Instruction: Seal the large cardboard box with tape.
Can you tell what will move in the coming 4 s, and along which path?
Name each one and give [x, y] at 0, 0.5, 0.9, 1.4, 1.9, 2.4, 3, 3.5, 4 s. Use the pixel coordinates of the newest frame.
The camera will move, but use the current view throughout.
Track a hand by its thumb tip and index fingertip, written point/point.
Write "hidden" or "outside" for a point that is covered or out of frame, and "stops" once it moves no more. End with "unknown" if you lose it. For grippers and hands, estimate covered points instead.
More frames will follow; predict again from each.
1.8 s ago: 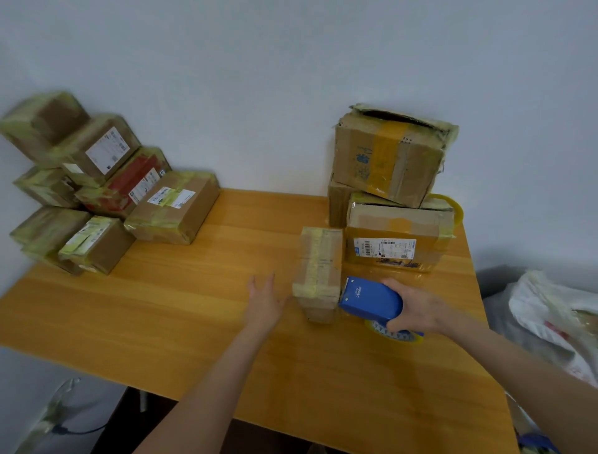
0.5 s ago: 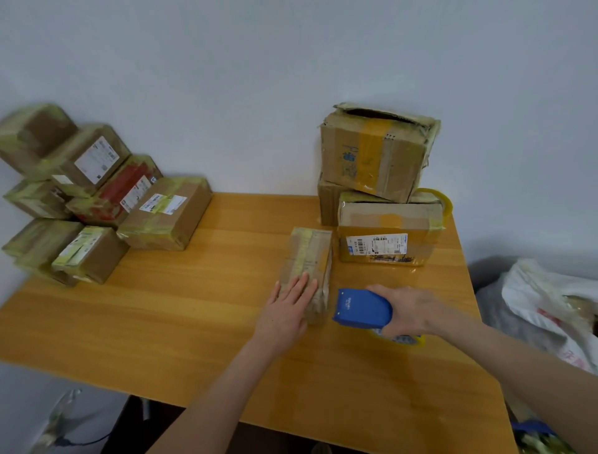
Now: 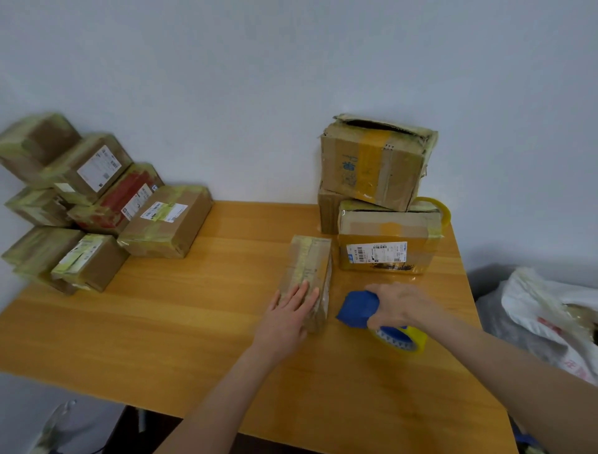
small narrow taped cardboard box: [307, 279] [308, 282] [307, 282] [308, 283] [308, 284] [309, 283] [279, 252] [186, 193] [138, 180]
left hand: [302, 319]/[316, 282] [302, 296]/[295, 271] [290, 291]/[280, 285] [293, 312]/[280, 280] [287, 312]/[279, 280] [295, 298]/[290, 288] [261, 260]/[260, 247] [166, 202]/[163, 190] [111, 181]/[113, 173]
right hand: [368, 326]/[363, 294] [378, 309]/[383, 307] [321, 295]/[340, 279] [313, 307]/[328, 270] [315, 315]/[331, 271] [312, 296]/[324, 286] [278, 266]/[296, 249] [177, 204]/[198, 190] [129, 186]/[149, 179]

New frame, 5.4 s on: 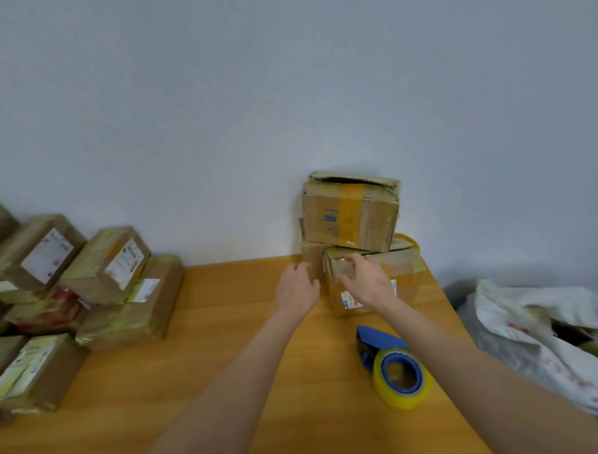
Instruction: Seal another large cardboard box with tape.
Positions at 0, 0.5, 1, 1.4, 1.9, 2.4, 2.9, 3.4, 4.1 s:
blue tape dispenser with yellowish tape roll: [394, 367] [394, 367] [394, 367] [394, 367] [394, 367] [397, 365] [399, 360] [416, 313] [364, 330]
large cardboard box with orange tape stripe: [350, 212] [348, 213] [324, 217] [311, 335] [308, 381] [313, 383] [315, 382] [351, 379] [355, 388]
left hand: [314, 275]/[307, 259] [328, 202]/[301, 194] [285, 183]/[267, 185] [248, 317]/[245, 315] [254, 394]/[235, 377] [327, 402]/[296, 359] [302, 409]/[282, 356] [343, 406]/[292, 335] [305, 335]/[308, 342]
right hand: [338, 272]/[347, 256] [376, 208]/[403, 197] [387, 184]/[396, 188] [364, 303]/[370, 302] [343, 339]/[346, 323] [391, 354]/[403, 335] [406, 359]/[418, 355] [416, 307]/[404, 291] [368, 344]/[358, 303]

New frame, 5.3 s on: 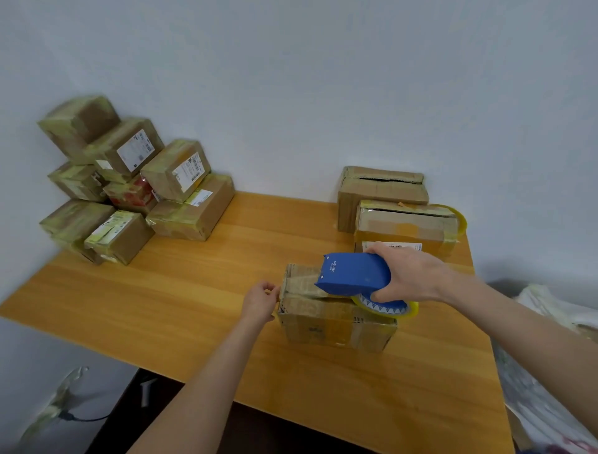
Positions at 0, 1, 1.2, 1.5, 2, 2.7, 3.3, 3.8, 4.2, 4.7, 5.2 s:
blue tape dispenser with yellowish tape roll: [366, 282] [376, 288] [387, 288] [383, 294] [397, 296] [417, 305] [402, 301] [431, 317] [402, 306] [432, 314] [426, 331]
large cardboard box with orange tape stripe: [336, 312] [343, 315] [342, 315] [346, 315] [340, 315] [342, 310] [325, 303] [327, 303] [318, 299] [320, 299] [326, 297]
left hand: [277, 284]/[277, 292] [317, 316]/[317, 279] [315, 314]/[317, 277] [322, 315]/[323, 273] [320, 314]/[326, 277] [310, 314]/[303, 274] [339, 315]/[343, 277] [337, 323]/[343, 285] [337, 315]/[329, 273] [341, 313]/[354, 291] [377, 332]/[376, 284]
right hand: [366, 295]/[359, 253] [370, 300]/[363, 260] [380, 300]/[374, 266] [364, 298]/[365, 262] [390, 303]/[375, 259] [402, 312]/[395, 266] [395, 312]/[389, 266] [428, 328]/[416, 281] [396, 316]/[391, 271] [436, 330]/[422, 282] [429, 348]/[413, 299]

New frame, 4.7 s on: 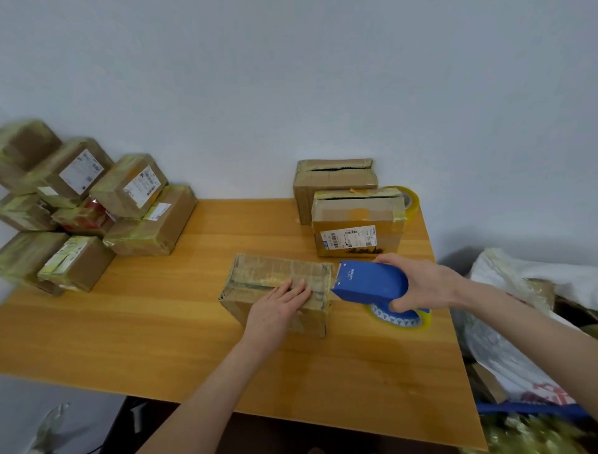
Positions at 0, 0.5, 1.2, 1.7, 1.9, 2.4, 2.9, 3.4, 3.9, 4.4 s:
blue tape dispenser with yellowish tape roll: [380, 291] [379, 307] [373, 311] [380, 309] [397, 302] [362, 308] [364, 306] stops
large cardboard box with orange tape stripe: [278, 294] [281, 291] [281, 289] [280, 291] [275, 291] [277, 295] [275, 293] [279, 296] [277, 278] [289, 266]
left hand: [302, 304]/[312, 281] [336, 317]/[330, 271] [332, 311]/[331, 274] [329, 309]/[328, 273] [322, 308]/[322, 273] [326, 314]/[315, 272] [294, 312]/[288, 278] [254, 298]/[239, 271] [290, 280]/[257, 254] [296, 302]/[282, 256]
right hand: [387, 305]/[372, 262] [386, 323]/[369, 280] [380, 325]/[363, 280] [374, 312]/[364, 284] [385, 305]/[384, 283] [360, 291]/[373, 292] [283, 320]/[288, 282] [295, 292]/[295, 277] [293, 294]/[308, 271] [362, 303]/[383, 293]

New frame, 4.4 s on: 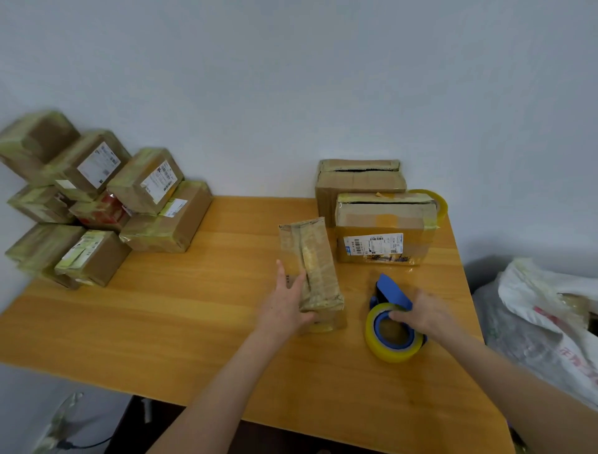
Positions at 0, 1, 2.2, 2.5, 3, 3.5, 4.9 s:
blue tape dispenser with yellowish tape roll: [394, 321] [374, 276] [357, 292] [397, 296] [382, 305] [365, 311] [365, 315]
large cardboard box with orange tape stripe: [312, 274] [307, 279] [307, 279] [307, 279] [307, 279] [300, 274] [300, 272]
left hand: [319, 313]/[304, 262] [304, 243]/[317, 261] [270, 281]/[273, 289] [258, 298]/[262, 306] [273, 301]/[275, 310] [275, 292]/[273, 282] [299, 303]/[312, 279]
right hand: [386, 315]/[408, 304] [382, 297]/[372, 256] [366, 306]/[345, 255] [402, 309]/[380, 262] [387, 319]/[372, 278] [369, 331]/[357, 287] [357, 325]/[344, 288]

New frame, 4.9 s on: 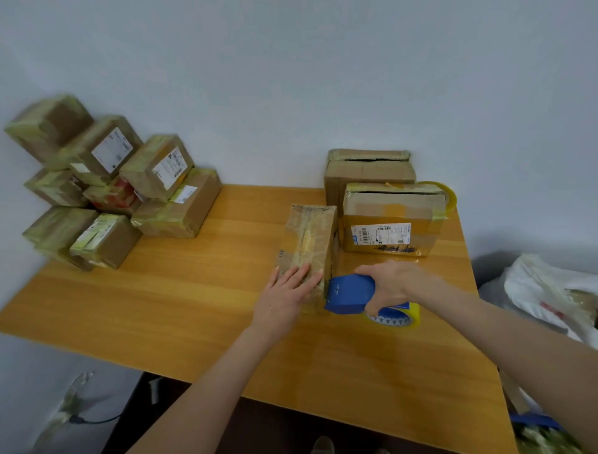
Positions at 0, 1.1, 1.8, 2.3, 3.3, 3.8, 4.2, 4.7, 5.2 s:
blue tape dispenser with yellowish tape roll: [371, 300] [400, 317] [391, 308] stops
large cardboard box with orange tape stripe: [307, 257] [305, 259] [305, 259] [306, 257] [300, 257] [300, 257] [307, 274] [294, 258] [308, 259]
left hand: [306, 288]/[319, 264] [304, 286]/[316, 264] [274, 272]/[259, 256] [280, 268]/[279, 278] [286, 284]/[271, 278] [277, 263]/[265, 242] [287, 277]/[295, 248] [295, 259]/[275, 261] [327, 296]/[304, 252]
right hand: [363, 310]/[350, 275] [392, 330]/[379, 297] [369, 274]/[385, 262] [313, 273]/[321, 280] [307, 292]/[310, 262] [281, 312]/[277, 277] [327, 254]/[339, 223] [320, 264]/[331, 236] [337, 274]/[345, 262]

